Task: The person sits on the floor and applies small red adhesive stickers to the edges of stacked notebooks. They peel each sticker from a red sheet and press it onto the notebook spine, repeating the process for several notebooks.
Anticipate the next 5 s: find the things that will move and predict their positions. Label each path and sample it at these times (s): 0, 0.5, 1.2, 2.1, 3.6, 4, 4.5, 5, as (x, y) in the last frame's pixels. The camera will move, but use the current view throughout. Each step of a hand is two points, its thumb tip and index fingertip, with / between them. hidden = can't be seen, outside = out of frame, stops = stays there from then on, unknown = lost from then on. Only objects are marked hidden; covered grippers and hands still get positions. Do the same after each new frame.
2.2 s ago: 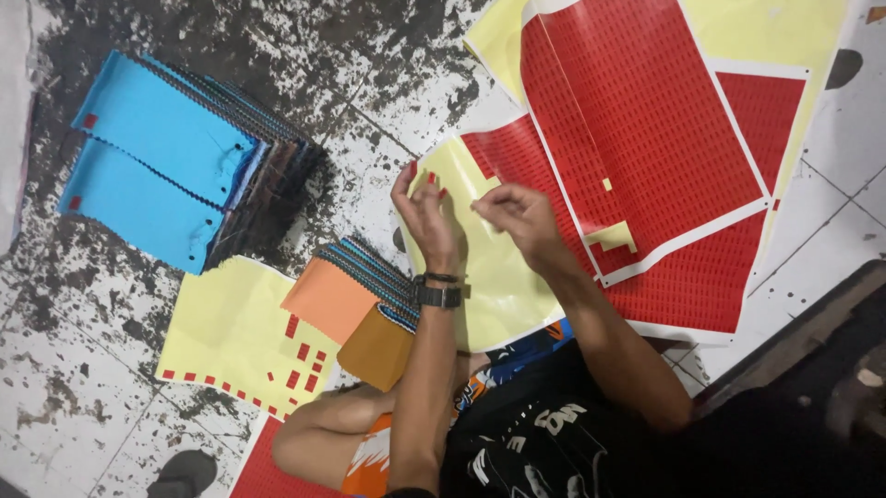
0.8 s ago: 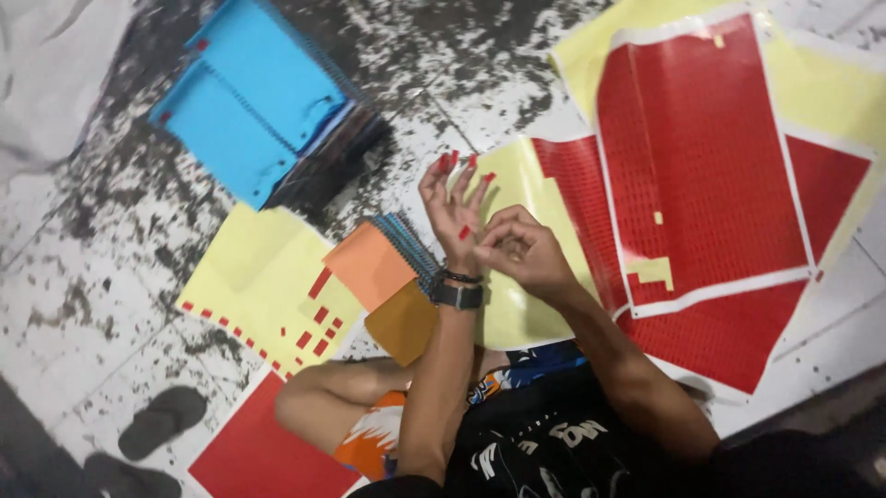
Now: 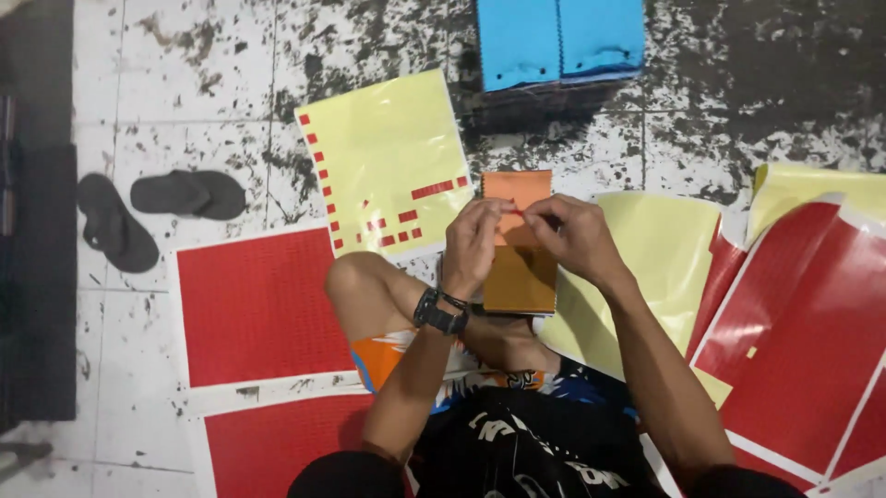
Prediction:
small red sticker: (514, 212) (493, 189) hidden hidden hidden hidden hidden hidden
small red sticker: hidden hidden hidden hidden (474, 178) (489, 192) (494, 186) (491, 184)
left hand: (493, 207)/(513, 205) (483, 204)/(486, 199) (484, 208)/(488, 193) (477, 210)/(478, 171) (463, 198)/(462, 173) (475, 195)/(475, 167) (483, 198)/(485, 192) (482, 201)/(483, 195)
right hand: (527, 221)/(526, 216) (498, 194)/(496, 190) (504, 196)/(518, 198) (500, 204)/(498, 196) (507, 194)/(510, 189) (500, 199)/(501, 192) (501, 190)/(499, 191) (501, 189)/(502, 193)

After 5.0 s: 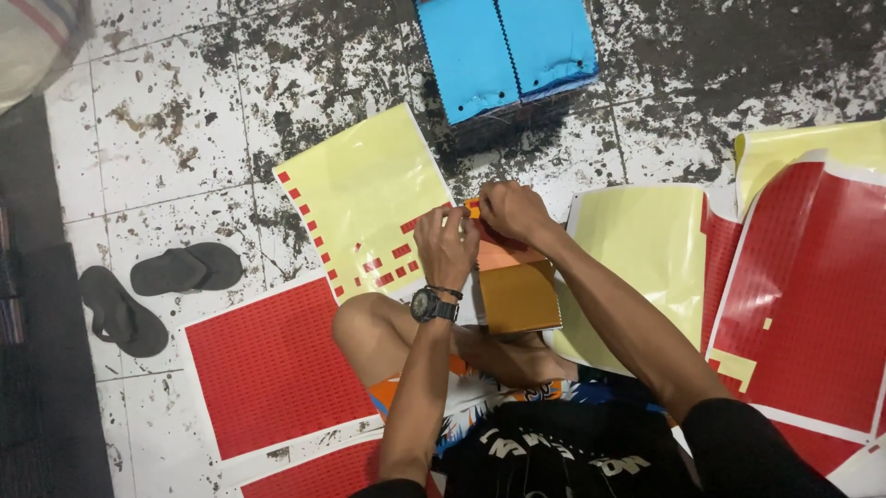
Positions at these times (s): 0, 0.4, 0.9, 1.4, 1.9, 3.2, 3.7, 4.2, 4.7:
left hand: (466, 223)/(466, 217) (466, 224)/(471, 208) (444, 216)/(434, 185) (460, 220)/(457, 191) (470, 224)/(471, 218) (464, 192)/(465, 178) (444, 207)/(442, 198) (471, 224)/(468, 220) (470, 223)/(474, 213)
right hand: (483, 207)/(486, 210) (490, 201)/(487, 184) (494, 244)/(495, 236) (485, 224)/(485, 222) (480, 207)/(482, 214) (486, 242)/(480, 233) (499, 215)/(495, 216) (485, 207)/(488, 213) (482, 211)/(506, 203)

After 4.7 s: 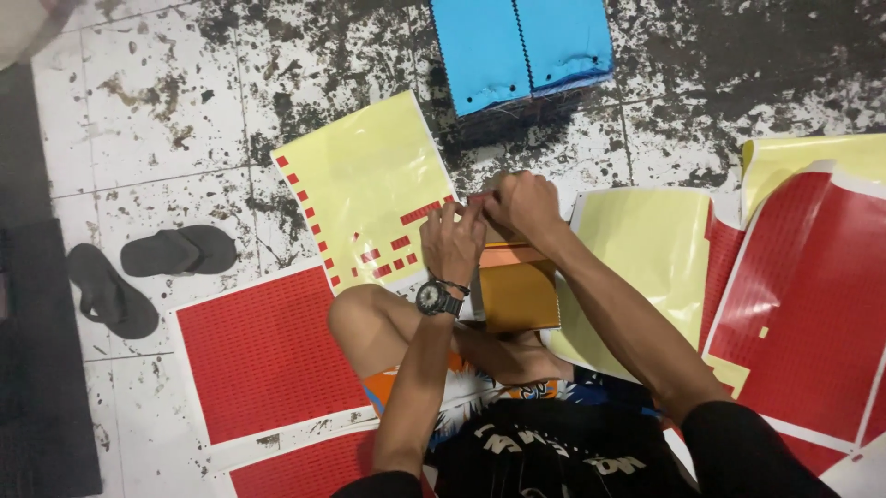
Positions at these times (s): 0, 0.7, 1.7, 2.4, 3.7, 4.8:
left hand: (472, 220)/(476, 210) (457, 193)/(480, 200) (449, 186)/(459, 180) (472, 226)/(470, 220) (466, 206)/(490, 203) (484, 226)/(486, 209)
right hand: (485, 207)/(509, 201) (502, 241)/(505, 237) (488, 246)/(490, 246) (486, 209)/(490, 211) (516, 259)/(504, 235) (517, 318)/(517, 311)

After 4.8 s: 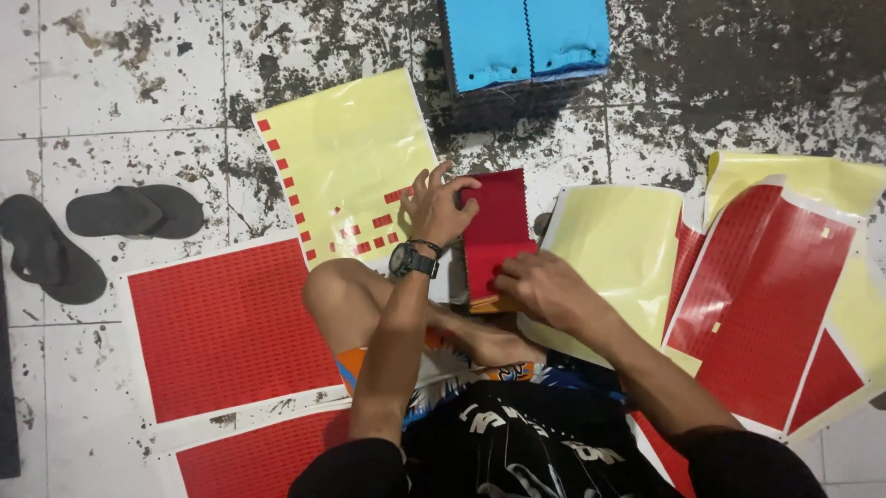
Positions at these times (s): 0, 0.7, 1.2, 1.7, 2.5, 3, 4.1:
left hand: (473, 206)/(476, 189) (465, 198)/(470, 182) (669, 268)/(681, 235) (655, 292)/(660, 239) (654, 274)/(664, 232) (661, 254)/(673, 226) (656, 257)/(663, 194)
right hand: (502, 295)/(502, 289) (510, 280)/(510, 263) (671, 243)/(661, 236) (661, 238)/(668, 239) (665, 246)/(672, 240) (647, 240)/(652, 237) (641, 228)/(645, 229)

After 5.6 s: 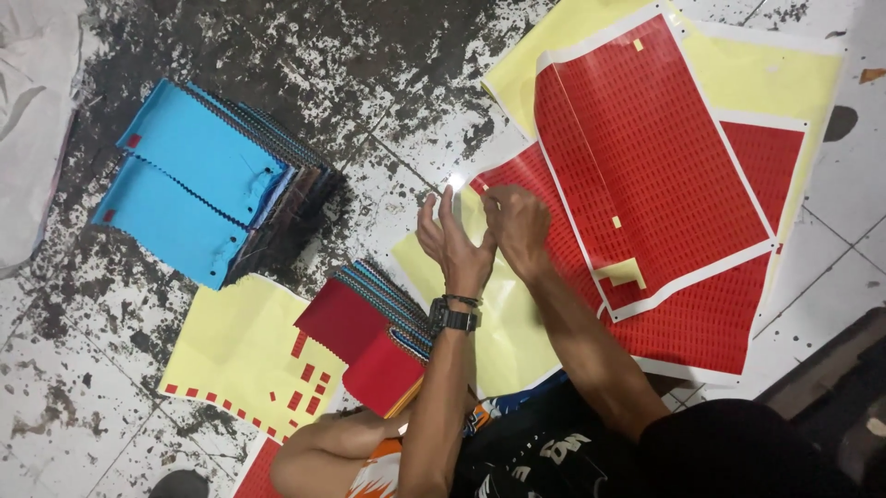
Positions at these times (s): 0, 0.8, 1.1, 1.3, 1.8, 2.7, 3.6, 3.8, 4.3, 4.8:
mostly peeled yellow sheet with red stickers: (487, 274) (504, 272) stops
small red sticker: hidden hidden hidden hidden hidden hidden (475, 193) (477, 192) (473, 207) (444, 261)
left hand: (492, 233)/(450, 187) (485, 220)/(444, 184) (491, 216)/(448, 178) (484, 216)/(450, 177) (475, 219)/(429, 191) (416, 214)/(398, 200) (480, 232)/(429, 195) (482, 232)/(431, 195) (481, 230)/(430, 192) (401, 230)/(400, 207)
right hand: (489, 205)/(486, 201) (499, 218)/(499, 217) (501, 221)/(499, 221) (510, 210)/(501, 217) (509, 200)/(510, 191) (482, 222)/(482, 217) (476, 200)/(477, 192) (483, 200)/(480, 195) (476, 212)/(478, 203) (448, 269)/(452, 261)

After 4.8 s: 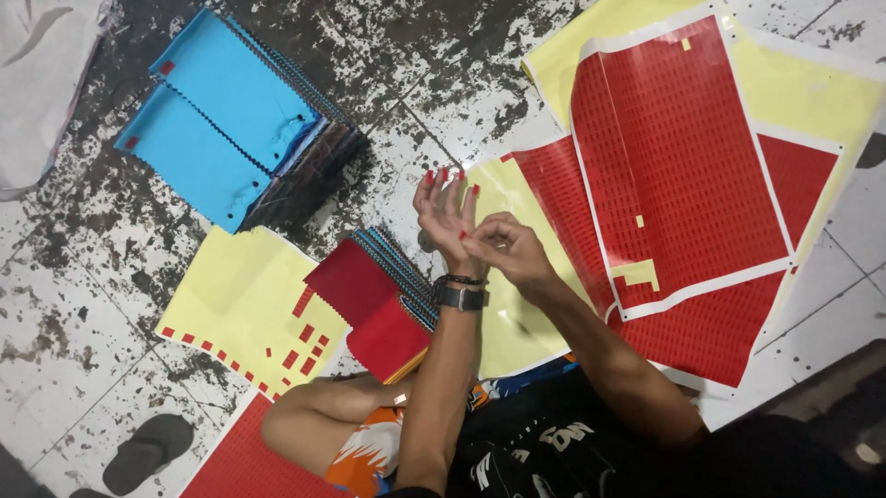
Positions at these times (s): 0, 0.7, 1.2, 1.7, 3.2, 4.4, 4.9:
small red sticker: (462, 235) hidden hidden hidden (371, 300) hidden hidden
small red sticker: hidden hidden hidden hidden hidden (318, 298) (323, 273)
left hand: (424, 198)/(424, 176) (503, 221)/(451, 179) (503, 221)/(452, 179) (503, 218)/(451, 182) (314, 278)/(318, 250) (288, 319)/(314, 295) (320, 301)/(316, 294)
right hand: (466, 244)/(470, 236) (502, 176)/(503, 169) (502, 176)/(502, 175) (504, 176)/(498, 172) (377, 302)/(387, 282) (328, 293)/(331, 290) (329, 270)/(337, 267)

